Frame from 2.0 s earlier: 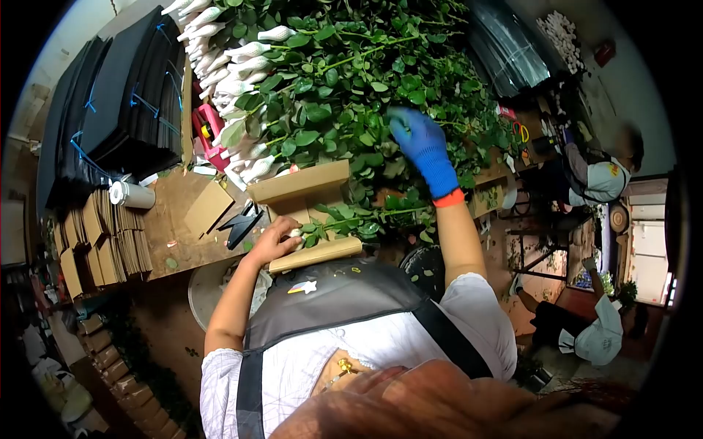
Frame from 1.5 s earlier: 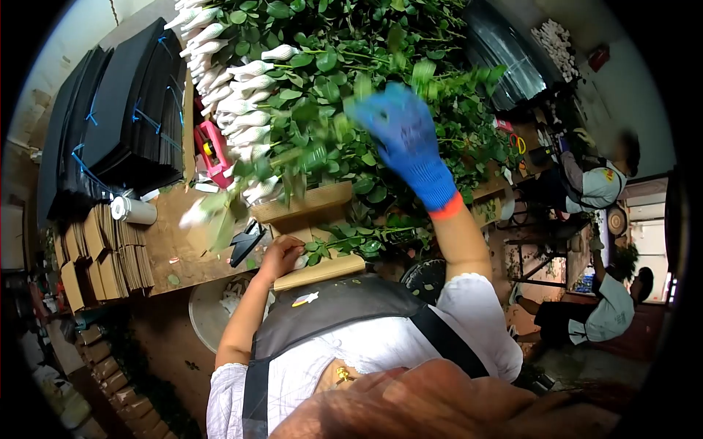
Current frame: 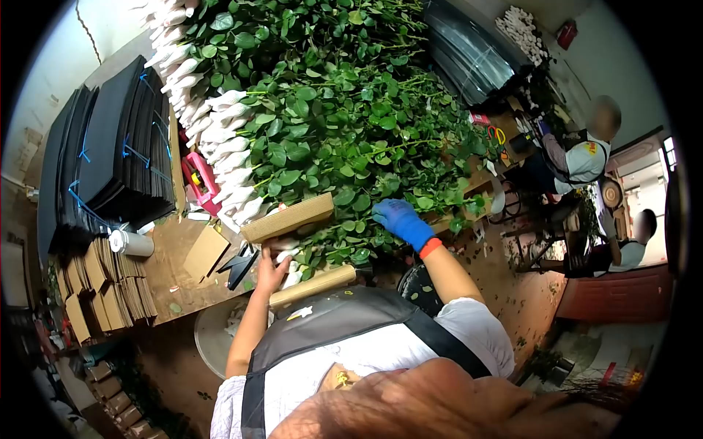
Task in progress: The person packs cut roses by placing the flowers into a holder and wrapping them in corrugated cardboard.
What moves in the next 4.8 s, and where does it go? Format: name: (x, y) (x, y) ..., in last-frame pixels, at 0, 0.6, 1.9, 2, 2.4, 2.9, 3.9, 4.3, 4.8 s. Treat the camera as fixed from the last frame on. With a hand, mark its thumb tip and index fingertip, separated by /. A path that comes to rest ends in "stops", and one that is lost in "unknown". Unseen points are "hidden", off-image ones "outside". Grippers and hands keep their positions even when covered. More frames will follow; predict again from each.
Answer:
peach rose without net: hidden (333, 146) (328, 43) (294, 33) (275, 80) hidden hidden hidden hidden
right hand: (375, 218)/(376, 213) (374, 152)/(380, 150) (425, 63)/(416, 38) (360, 28)/(356, 13) (293, 80)/(289, 74) (329, 155)/(327, 149) (337, 150)/(333, 139) (337, 136)/(322, 126) (348, 144)/(345, 122)

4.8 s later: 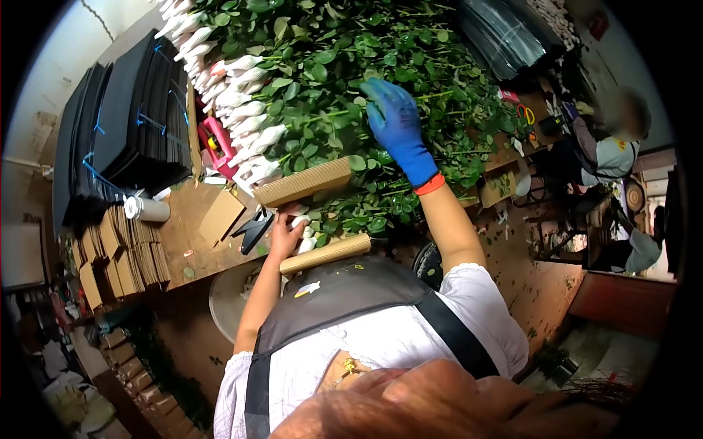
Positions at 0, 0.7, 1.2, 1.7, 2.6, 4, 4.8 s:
long-stemmed rose with netted bud: (335, 115) (376, 84) (354, 196) hidden hidden hidden hidden
white mesh bud sleeves: hidden hidden hidden (280, 226) (273, 235) (252, 244) (275, 265)
left hand: (305, 223)/(295, 209) (304, 222)/(293, 207) (303, 225)/(293, 213) (297, 218)/(291, 210) (284, 214)/(283, 215) (273, 236)/(276, 240) (296, 241)/(300, 247)
right hand: (367, 107)/(364, 83) (416, 102)/(396, 85) (361, 200)/(356, 184) (317, 208)/(318, 191) (321, 209)/(321, 193) (322, 226)/(323, 203) (319, 244)/(323, 236)

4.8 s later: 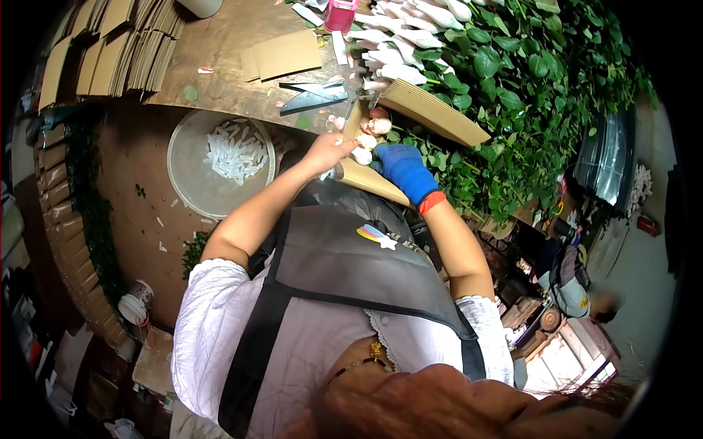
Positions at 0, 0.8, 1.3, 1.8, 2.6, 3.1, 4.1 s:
white mesh bud sleeves: (333, 162) (340, 163) (202, 190) hidden hidden hidden hidden
left hand: (354, 144)/(350, 152) (326, 128)/(329, 135) (299, 155)/(291, 142) (361, 163)/(359, 110) (367, 149)/(366, 118) (371, 138)/(367, 125) (380, 136)/(372, 108)
right hand: (373, 164)/(379, 158) (376, 166)/(381, 161) (373, 157)/(375, 153) (386, 153)/(391, 145) (382, 139)/(389, 133) (393, 137)/(397, 132) (389, 126)/(389, 118)

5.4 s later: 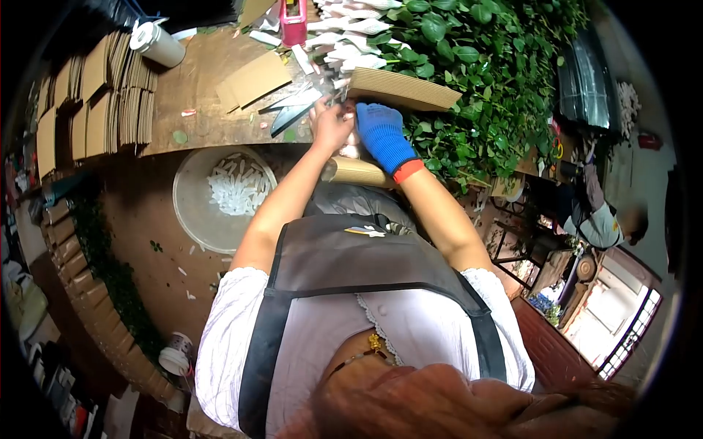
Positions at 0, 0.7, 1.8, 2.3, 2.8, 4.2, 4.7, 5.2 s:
large corrugated cardboard sheet: (255, 10) (255, 10) (255, 10) outside outside (407, 42) (414, 34) (419, 36)
left hand: (355, 118)/(347, 111) (358, 120)/(350, 107) (284, 16)/(263, 11) outside (272, 57)/(263, 44) (365, 145)/(371, 123) (372, 139)/(376, 114) (370, 139)/(369, 120)
right hand: (359, 116)/(359, 112) (352, 153)/(360, 142) (367, 142)/(365, 131) (367, 144)/(366, 132) (397, 137)/(376, 111) (383, 123)/(380, 101) (280, 97)/(268, 78) (295, 95)/(289, 87)

